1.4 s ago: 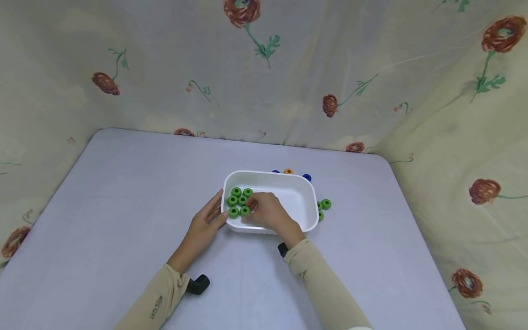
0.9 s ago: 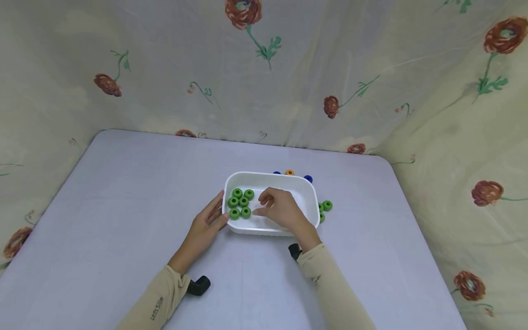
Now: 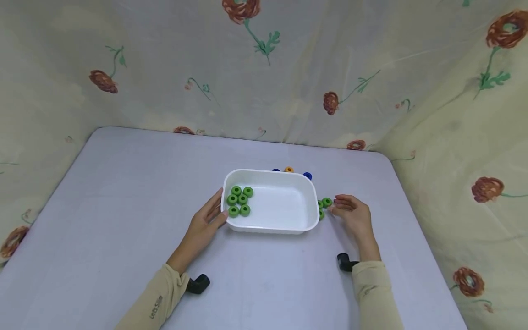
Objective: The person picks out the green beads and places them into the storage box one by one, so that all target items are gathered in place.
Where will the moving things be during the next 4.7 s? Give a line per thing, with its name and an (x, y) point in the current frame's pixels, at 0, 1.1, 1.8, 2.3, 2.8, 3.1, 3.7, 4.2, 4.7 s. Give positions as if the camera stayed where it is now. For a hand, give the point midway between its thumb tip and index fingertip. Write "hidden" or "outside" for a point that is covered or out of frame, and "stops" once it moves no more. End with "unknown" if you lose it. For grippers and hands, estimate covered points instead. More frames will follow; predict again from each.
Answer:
green bead: (327, 202) (327, 201) (322, 197) (322, 197) (330, 187) (311, 180) (267, 187) (258, 194) (257, 193)
right hand: (334, 200) (329, 200) (326, 197) (325, 196) (331, 187) (315, 181) (272, 188) (264, 194) (264, 192)

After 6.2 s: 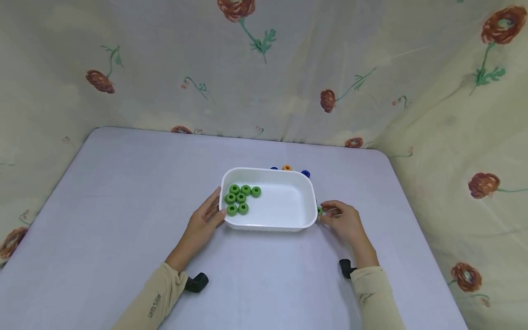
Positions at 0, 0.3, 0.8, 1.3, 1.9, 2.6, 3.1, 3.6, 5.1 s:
green bead: (319, 211) (319, 211) (319, 211) (323, 205) (308, 193) (258, 199) (252, 200) stops
right hand: (321, 208) (319, 210) (320, 209) (325, 203) (311, 193) (263, 198) (258, 199) (258, 196) (319, 200)

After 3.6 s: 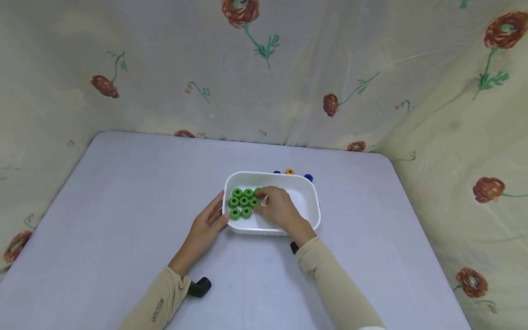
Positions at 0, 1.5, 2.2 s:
right hand: (261, 199) (322, 204) (321, 201)

